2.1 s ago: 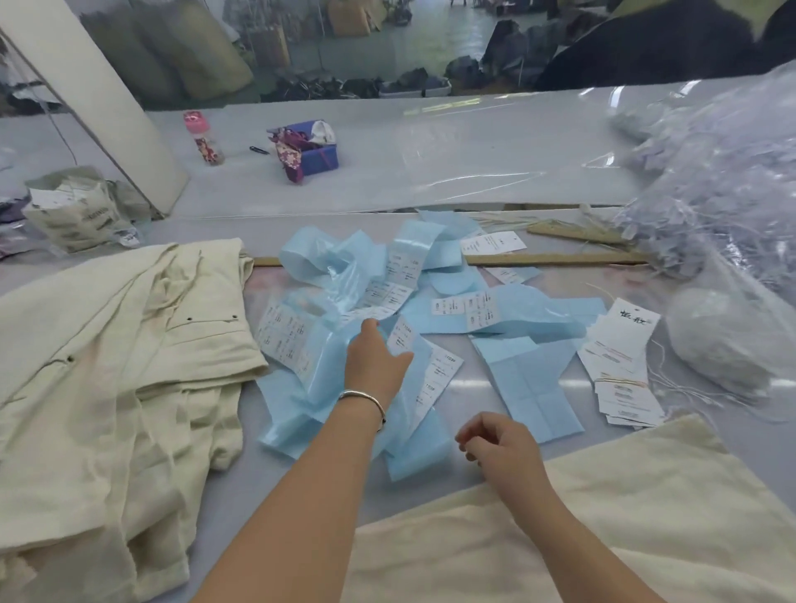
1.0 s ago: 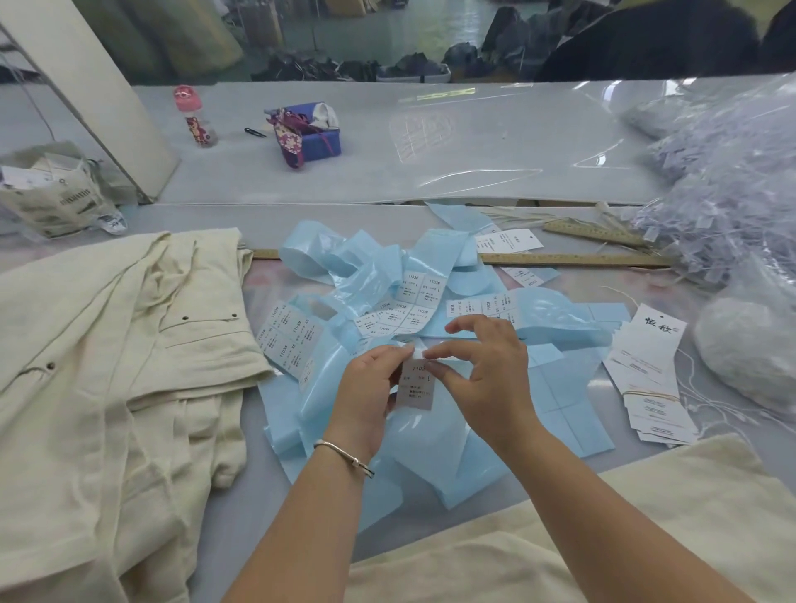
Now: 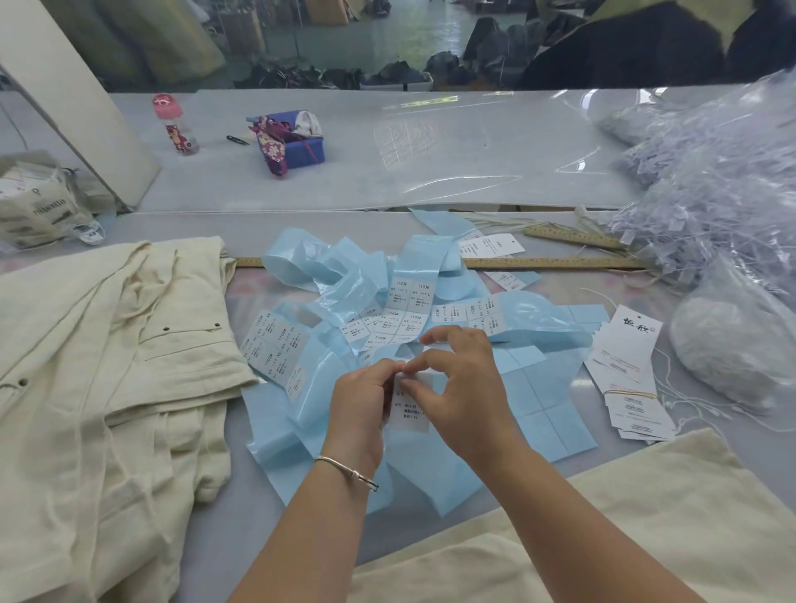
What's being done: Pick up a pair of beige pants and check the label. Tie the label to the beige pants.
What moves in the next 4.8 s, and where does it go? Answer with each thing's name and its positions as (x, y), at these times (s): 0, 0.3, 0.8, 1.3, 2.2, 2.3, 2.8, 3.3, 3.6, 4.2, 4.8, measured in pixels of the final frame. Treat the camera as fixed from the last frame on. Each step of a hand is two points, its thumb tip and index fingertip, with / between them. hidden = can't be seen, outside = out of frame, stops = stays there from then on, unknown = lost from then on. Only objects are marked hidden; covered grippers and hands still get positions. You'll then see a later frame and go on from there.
blue sticker backing strip: (423, 454) (428, 448) (419, 408) (433, 400) stops
small printed sticker label: (409, 404) (415, 396) (469, 383) (634, 468) (661, 367) (659, 366) (649, 364) (696, 346) (664, 522) outside outside
white branded hang tag: (626, 348) (626, 348) (626, 348) (626, 348) (606, 346) (607, 345) (611, 360) (756, 457) outside outside outside
left hand: (404, 367)/(412, 368) (404, 365)/(407, 366) (373, 348)/(372, 354) (629, 462)/(607, 441) (651, 369)/(651, 370) (650, 366)/(649, 369) (631, 374)/(638, 366) (788, 457)/(687, 347) outside/(670, 529) unknown
right hand: (405, 375)/(405, 370) (411, 369)/(410, 363) (494, 394)/(499, 387) (649, 456)/(652, 447) (619, 347)/(637, 302) (615, 348)/(637, 308) (638, 332)/(635, 299) (792, 414)/outside outside unknown

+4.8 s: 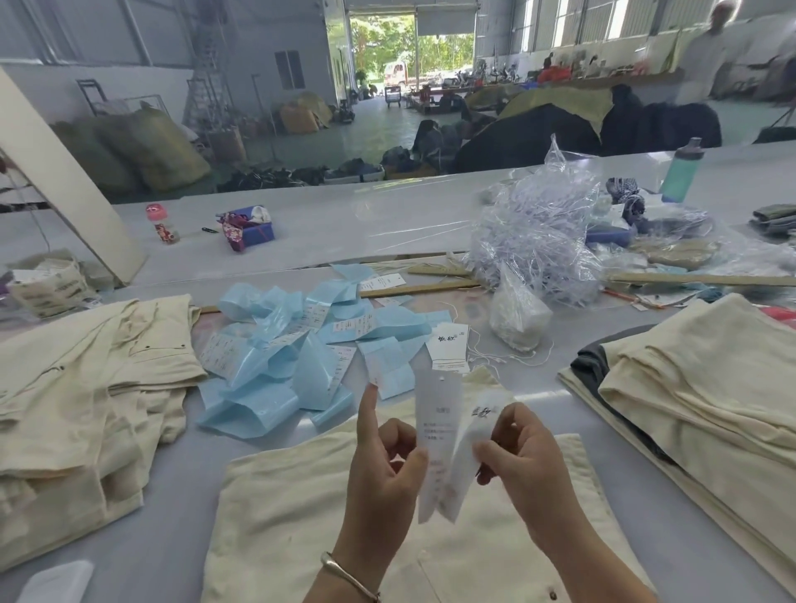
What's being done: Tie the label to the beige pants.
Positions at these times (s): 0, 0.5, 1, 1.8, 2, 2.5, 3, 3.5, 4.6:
small printed sticker label: (374, 369) (329, 374) (324, 370) (387, 374) (421, 426) (431, 438) (429, 433) (457, 434) (466, 460)
white branded hang tag: (435, 441) (387, 430) (377, 427) (434, 438) (441, 452) (432, 449) (430, 441) (454, 441) (468, 464)
white branded hang tag: (474, 450) (462, 350) (451, 343) stops
left hand: (424, 449)/(383, 375) (369, 425)/(337, 374) (374, 420)/(338, 370) (399, 431)/(386, 391) (420, 434)/(416, 432) (444, 447)/(422, 441) (453, 455)/(382, 366) (464, 469)/(398, 387) (457, 436)/(470, 451)
right hand: (479, 446)/(488, 440) (475, 351)/(473, 341) (461, 351)/(456, 345) (451, 461)/(431, 414) (449, 473)/(448, 406) (445, 489)/(449, 395) (429, 481)/(450, 389) (445, 446)/(468, 365) (469, 417)/(457, 403)

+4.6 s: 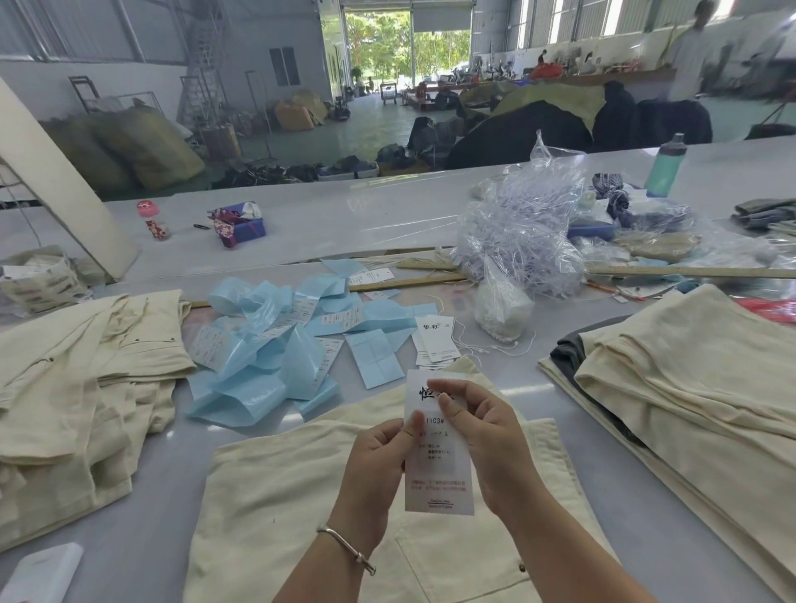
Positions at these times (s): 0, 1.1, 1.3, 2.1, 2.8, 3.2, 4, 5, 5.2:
small printed sticker label: (435, 438) (425, 405) (430, 409) hidden hidden (406, 462) hidden hidden hidden
white branded hang tag: (439, 443) (429, 392) (431, 396) (391, 448) (401, 439) (408, 457) (488, 470) (628, 479) (627, 435)
thin white tag string: hidden (498, 347) (485, 336) (420, 428) (453, 394) (434, 399) (506, 426) (594, 427) (613, 448)
left hand: (427, 415)/(441, 430) (426, 383)/(430, 389) (425, 391)/(442, 395) (398, 417)/(400, 425) (421, 443)/(413, 420) (419, 442)/(434, 390) (499, 428)/(504, 427) (585, 426)/(590, 433) (576, 507)/(578, 507)
right hand: (439, 397)/(428, 384) (509, 350)/(511, 354) (488, 338)/(489, 339) (429, 424)/(420, 427) (455, 396)/(451, 396) (435, 400)/(442, 418) (494, 431)/(504, 448) (603, 427)/(606, 437) (661, 396)/(662, 397)

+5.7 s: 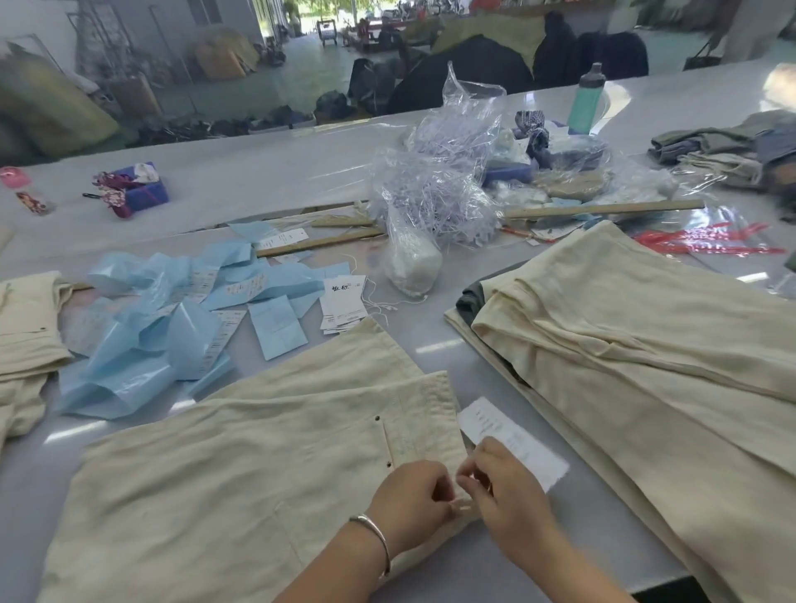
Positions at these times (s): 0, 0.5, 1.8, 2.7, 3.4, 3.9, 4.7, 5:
white branded hang tag: (515, 444) (515, 444) (483, 461) (537, 479) (540, 487) (547, 488) (492, 500) (494, 499)
thin white tag string: (458, 486) (444, 474) (451, 467) (453, 458) (456, 463) (451, 451) (468, 447) (469, 448)
left hand: (459, 499)/(450, 494) (431, 478)/(444, 472) (436, 432)/(443, 430) (440, 441)/(447, 459) (445, 451)/(452, 475) (446, 447)/(453, 466) (462, 436)/(459, 461) (461, 435)/(458, 461)
right hand: (460, 473)/(463, 479) (450, 485)/(451, 485) (485, 437)/(481, 433) (463, 473)/(461, 475) (462, 468)/(460, 468) (457, 468)/(455, 471) (472, 441)/(471, 443) (471, 442)/(469, 442)

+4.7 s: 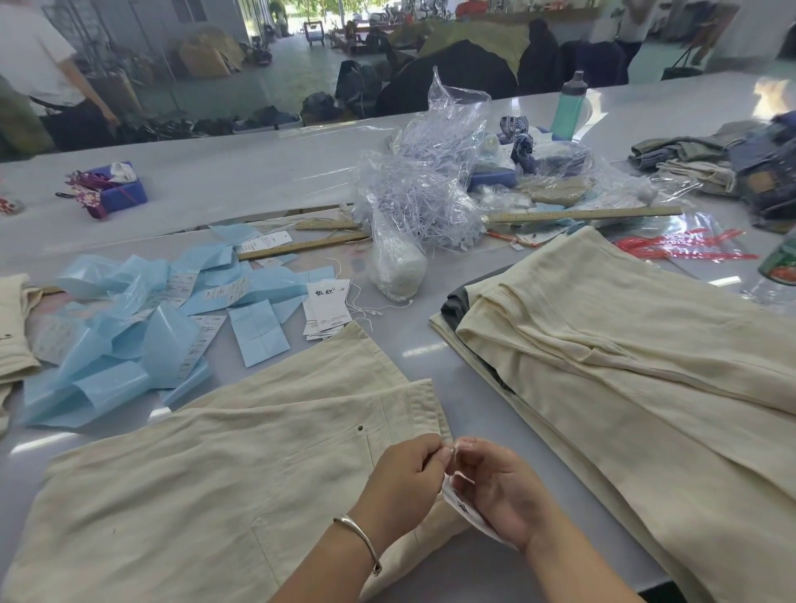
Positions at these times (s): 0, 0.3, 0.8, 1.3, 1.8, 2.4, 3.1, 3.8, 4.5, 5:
white branded hang tag: (474, 513) (475, 513) (476, 511) (490, 521) (487, 520) hidden hidden outside outside outside
beige pants: (243, 479) (243, 479) (243, 479) (243, 479) (243, 479) (243, 479) (220, 516) (331, 499) outside (755, 339)
left hand: (445, 445)/(442, 471) (444, 444)/(441, 471) (446, 442)/(447, 472) (451, 447)/(451, 466) (452, 444)/(446, 458) (247, 467)/(241, 482) (78, 577)/(42, 565) (221, 402)/(219, 421) (577, 144)/(546, 168) (611, 336)/(611, 331)
right hand: (455, 450)/(455, 452) (454, 451)/(452, 451) (456, 452)/(454, 449) (450, 451)/(456, 453) (451, 447)/(450, 450) (335, 446)/(322, 430) (264, 461)/(277, 388) (444, 473)/(481, 455) outside (713, 363)/(730, 347)

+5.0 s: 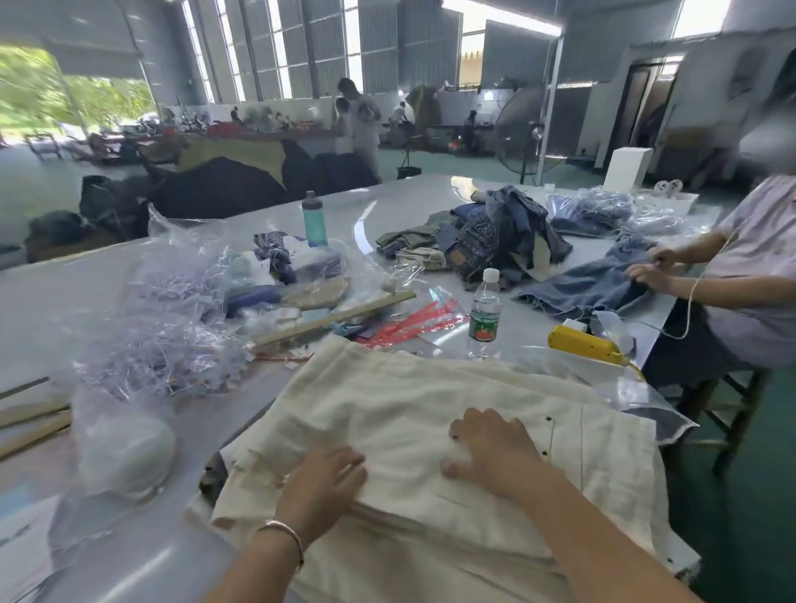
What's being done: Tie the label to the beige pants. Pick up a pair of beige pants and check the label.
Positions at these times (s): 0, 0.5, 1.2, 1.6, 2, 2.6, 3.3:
beige pants: (448, 441) (380, 437) stops
left hand: (363, 464)/(366, 453) outside unknown
right hand: (441, 459)/(453, 431) (43, 575)/(53, 587) unknown

